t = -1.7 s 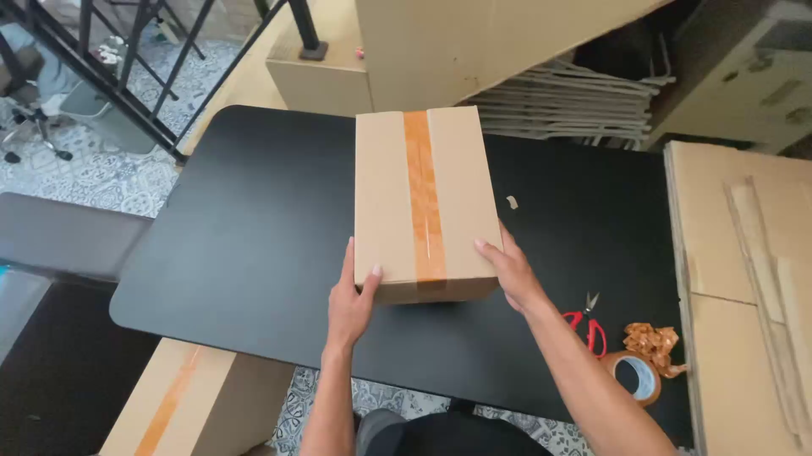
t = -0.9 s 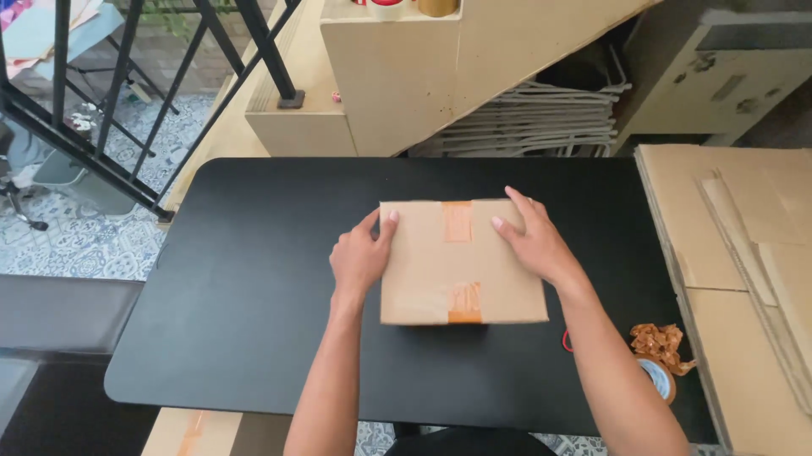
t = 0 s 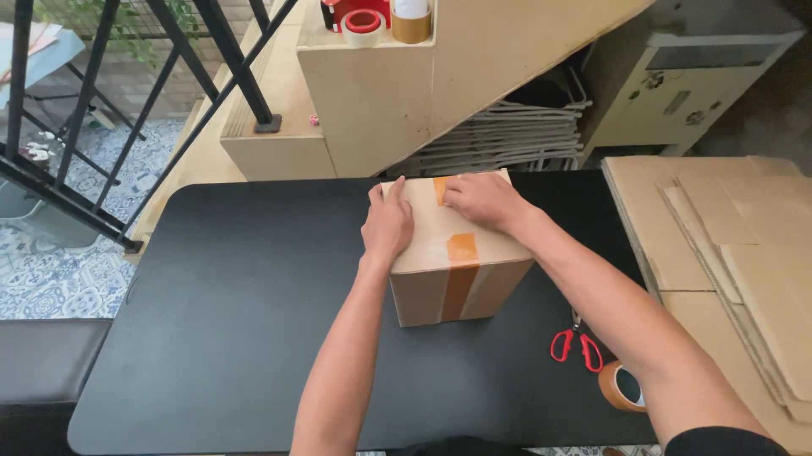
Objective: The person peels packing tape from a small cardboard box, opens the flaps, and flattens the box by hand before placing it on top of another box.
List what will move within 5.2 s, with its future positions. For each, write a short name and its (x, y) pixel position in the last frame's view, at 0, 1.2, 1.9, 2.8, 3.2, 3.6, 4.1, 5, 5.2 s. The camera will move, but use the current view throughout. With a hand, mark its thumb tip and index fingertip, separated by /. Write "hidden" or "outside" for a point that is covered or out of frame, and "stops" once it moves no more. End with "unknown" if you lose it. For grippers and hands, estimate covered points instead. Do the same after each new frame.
small cardboard box: (452, 247) (457, 256) (458, 261) (459, 265) (457, 259) (468, 237) (452, 235) (465, 262) (465, 262)
strip of brown packing tape: (440, 190) (457, 197) (465, 190) (467, 190) (473, 186) (483, 197) (457, 218) (467, 254) (466, 253)
strip of brown packing tape: (459, 279) (455, 295) (452, 300) (454, 306) (448, 297) (416, 289) hidden hidden hidden
left hand: (402, 203)/(399, 181) (407, 208)/(409, 188) (448, 200)/(444, 195) (454, 207)/(462, 196) (471, 215)/(457, 178) (436, 240)/(433, 220) (420, 280)/(399, 251) (392, 282)/(389, 253) (390, 280)/(388, 255)
right hand: (446, 203)/(452, 199) (459, 174)/(454, 182) (464, 182)/(464, 181) (462, 179)/(459, 175) (475, 171)/(471, 160) (440, 210)/(438, 199) (407, 261)/(408, 242) stops

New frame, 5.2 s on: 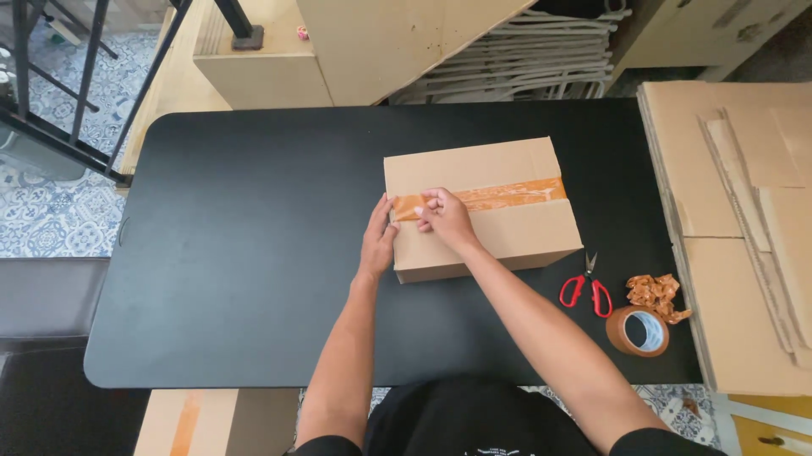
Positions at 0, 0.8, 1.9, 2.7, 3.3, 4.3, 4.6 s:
small cardboard box: (481, 209) (483, 210) (472, 213) (473, 210) (448, 207) (376, 213) (377, 215)
strip of brown packing tape: (483, 199) (483, 201) (491, 200) (546, 198) (513, 193) (528, 231) (585, 250)
left hand: (398, 227)/(396, 199) (392, 221)/(393, 202) (384, 216)/(404, 198) (381, 213)/(402, 194) (355, 212)/(376, 195) (418, 198)/(411, 176) (419, 196)/(411, 175)
right hand: (418, 208)/(422, 191) (413, 188)/(406, 183) (530, 193)/(536, 179) (599, 191)/(598, 178) (538, 204)/(538, 213) (600, 242)/(596, 241) (627, 241)/(628, 236)

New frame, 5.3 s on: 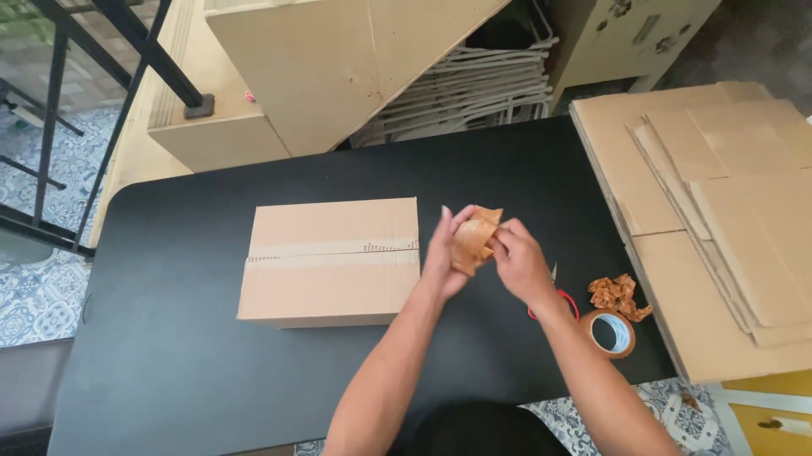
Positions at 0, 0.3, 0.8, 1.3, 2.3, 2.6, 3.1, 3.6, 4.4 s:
strip of brown packing tape: (475, 238) (472, 268) hidden hidden hidden hidden (560, 315) hidden hidden
left hand: (438, 208)/(469, 207) (455, 232)/(467, 247) (486, 244)/(498, 235) (476, 225)/(493, 252) (496, 223)/(504, 210) (530, 250)/(532, 241) (555, 265)/(567, 265) (529, 294)/(535, 291) (225, 310)/(251, 304)
right hand: (487, 239)/(484, 243) (474, 285)/(469, 283) (493, 220)/(506, 194) (514, 225)/(511, 203) (514, 251)/(520, 235) (565, 249)/(544, 242) (548, 313)/(561, 285) (641, 295)/(658, 293) (420, 324)/(425, 281)

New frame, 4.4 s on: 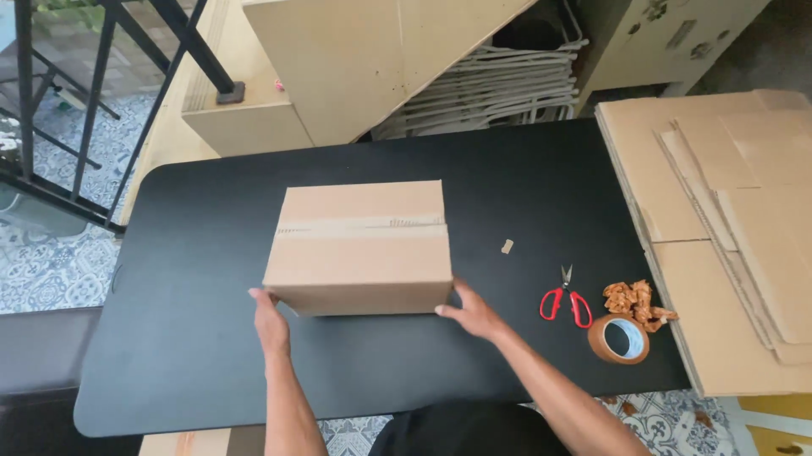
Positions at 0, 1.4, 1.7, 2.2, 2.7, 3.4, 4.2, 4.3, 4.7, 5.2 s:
small cardboard box: (362, 247) (435, 280) (429, 267) (444, 229) (443, 230) (442, 229) (442, 228) (442, 227) (434, 239) (431, 245)
strip of brown packing tape: hidden (431, 272) (422, 261) (444, 226) (449, 227) (448, 228) (446, 226) (445, 226) (437, 237) (434, 235)
left hand: (250, 288)/(273, 286) (355, 294)/(353, 290) (352, 303)/(346, 272) (394, 307)/(389, 273) (399, 302)/(401, 295) (402, 299)/(399, 294) (396, 299)/(399, 300) (396, 301)/(398, 301) (385, 300)/(389, 301) (386, 306)/(373, 296)
right hand: (435, 315)/(442, 273) (497, 233)/(503, 230) (479, 237)/(488, 211) (431, 316)/(430, 280) (430, 315)/(429, 279) (430, 315)/(428, 282) (429, 313)/(427, 279) (430, 314)/(428, 280) (410, 327)/(418, 293) (392, 289)/(400, 294)

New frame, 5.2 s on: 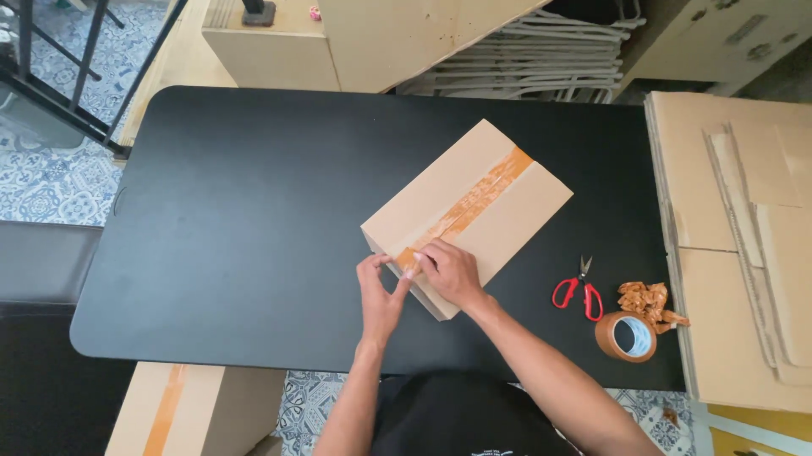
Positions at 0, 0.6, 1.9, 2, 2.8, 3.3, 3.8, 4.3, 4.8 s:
small cardboard box: (464, 217) (463, 218) (477, 240) (475, 241) (466, 246) (435, 242) (462, 247) (454, 250) (454, 250)
strip of brown packing tape: (469, 206) (471, 206) (484, 229) (490, 227) (637, 231) (667, 231) (629, 235) (492, 269) (532, 272)
left hand: (408, 273)/(397, 260) (422, 278)/(400, 247) (401, 231)/(392, 209) (398, 231)/(388, 209) (386, 224)/(380, 205) (347, 229)/(339, 209) (403, 224)/(380, 200) (476, 235)/(497, 229) (514, 254)/(516, 281)
right hand: (415, 256)/(422, 262) (429, 239)/(426, 245) (461, 240)/(460, 244) (508, 227)/(504, 227) (780, 235)/(776, 220) (732, 211)/(737, 207) (669, 245)/(668, 228) (518, 287)/(513, 286) (543, 278)/(541, 270)

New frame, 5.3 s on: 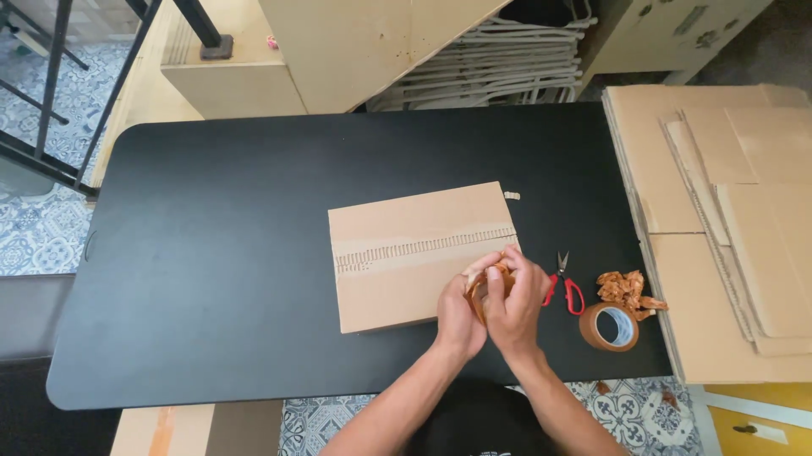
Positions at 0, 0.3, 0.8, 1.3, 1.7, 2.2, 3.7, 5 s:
strip of brown packing tape: (487, 288) (464, 287) (502, 293) (470, 304) (499, 297) hidden hidden hidden
left hand: (483, 282)/(500, 251) (440, 266)/(454, 261) (493, 284)/(488, 249) (470, 295)/(482, 251) (451, 283)/(469, 255) (467, 259)/(490, 263) (507, 237)/(508, 212) (334, 256)/(348, 261)
right hand: (494, 270)/(510, 247) (486, 282)/(489, 273) (478, 285)/(491, 265) (485, 273)/(478, 295) (475, 281)/(503, 306) (474, 280)/(485, 246) (512, 280)/(525, 241) (557, 248)/(553, 236)

